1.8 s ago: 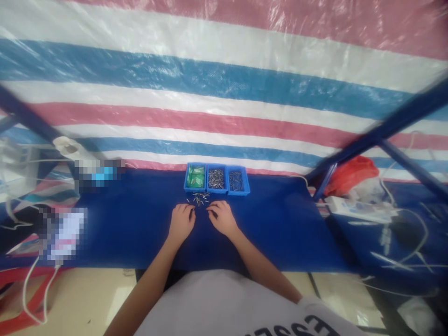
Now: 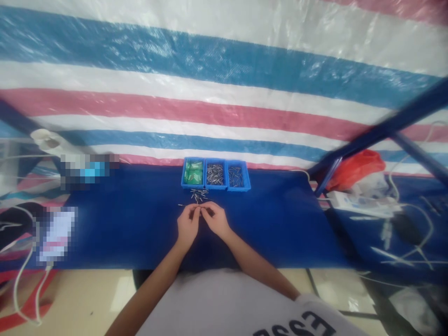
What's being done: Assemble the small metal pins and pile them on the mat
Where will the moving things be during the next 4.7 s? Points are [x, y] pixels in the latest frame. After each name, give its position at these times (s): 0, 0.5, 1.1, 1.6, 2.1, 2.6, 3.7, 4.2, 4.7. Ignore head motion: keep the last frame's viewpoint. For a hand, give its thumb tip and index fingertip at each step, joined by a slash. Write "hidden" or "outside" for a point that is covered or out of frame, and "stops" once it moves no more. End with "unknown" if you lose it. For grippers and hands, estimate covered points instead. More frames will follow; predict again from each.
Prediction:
left hand: [198, 209]/[198, 206] [196, 207]/[196, 208] [198, 207]/[198, 211] [198, 208]/[197, 207] [199, 209]/[197, 210] [198, 208]/[198, 211] [199, 210]/[199, 211] [198, 209]/[199, 214] [200, 211]/[201, 216]

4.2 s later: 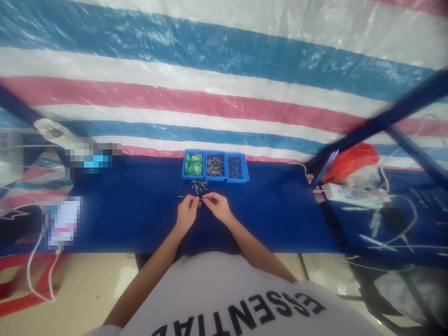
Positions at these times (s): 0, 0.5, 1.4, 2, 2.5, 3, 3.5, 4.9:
small metal pin: [201, 199] [201, 199] [201, 199] [204, 200] [203, 200] [208, 195] [205, 189] hidden
right hand: [204, 199]/[203, 198] [202, 201]/[200, 200] [204, 198]/[203, 200] [205, 196]/[206, 205] [206, 196]/[206, 201] [212, 192]/[210, 192] [210, 194]/[208, 191] [207, 199]/[207, 199]

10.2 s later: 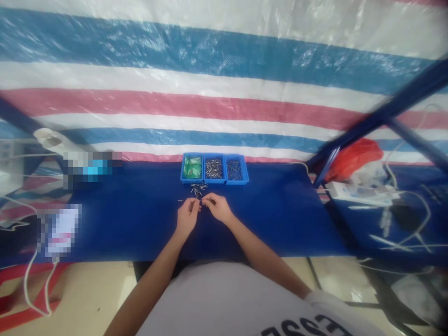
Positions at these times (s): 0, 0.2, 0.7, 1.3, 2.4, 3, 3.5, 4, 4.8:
left hand: [198, 201]/[199, 203] [198, 201]/[198, 203] [196, 201]/[199, 207] [197, 201]/[198, 208] [198, 199]/[198, 206] [198, 200]/[197, 206] [199, 201]/[201, 205] [197, 200]/[199, 205] [118, 181]/[112, 180]

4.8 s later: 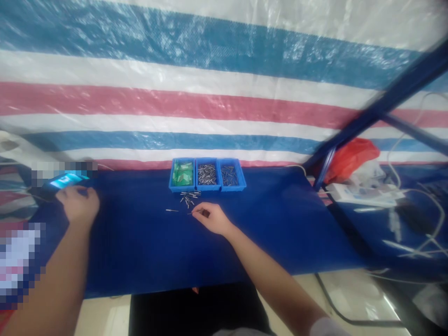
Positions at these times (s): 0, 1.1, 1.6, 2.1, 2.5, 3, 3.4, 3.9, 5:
small metal pin: [192, 214] [192, 214] [191, 214] [192, 214] [192, 213] [196, 207] stops
right hand: [193, 214]/[193, 215] [193, 215]/[192, 216] [194, 215]/[192, 216] [194, 215]/[192, 216] [194, 213]/[193, 214] [198, 208]/[196, 207] stops

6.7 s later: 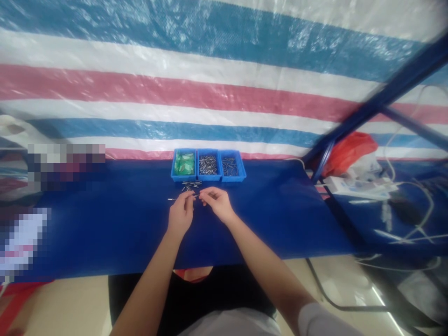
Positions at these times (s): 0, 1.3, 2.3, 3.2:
small metal pin: hidden [186, 194] [197, 195] [197, 194]

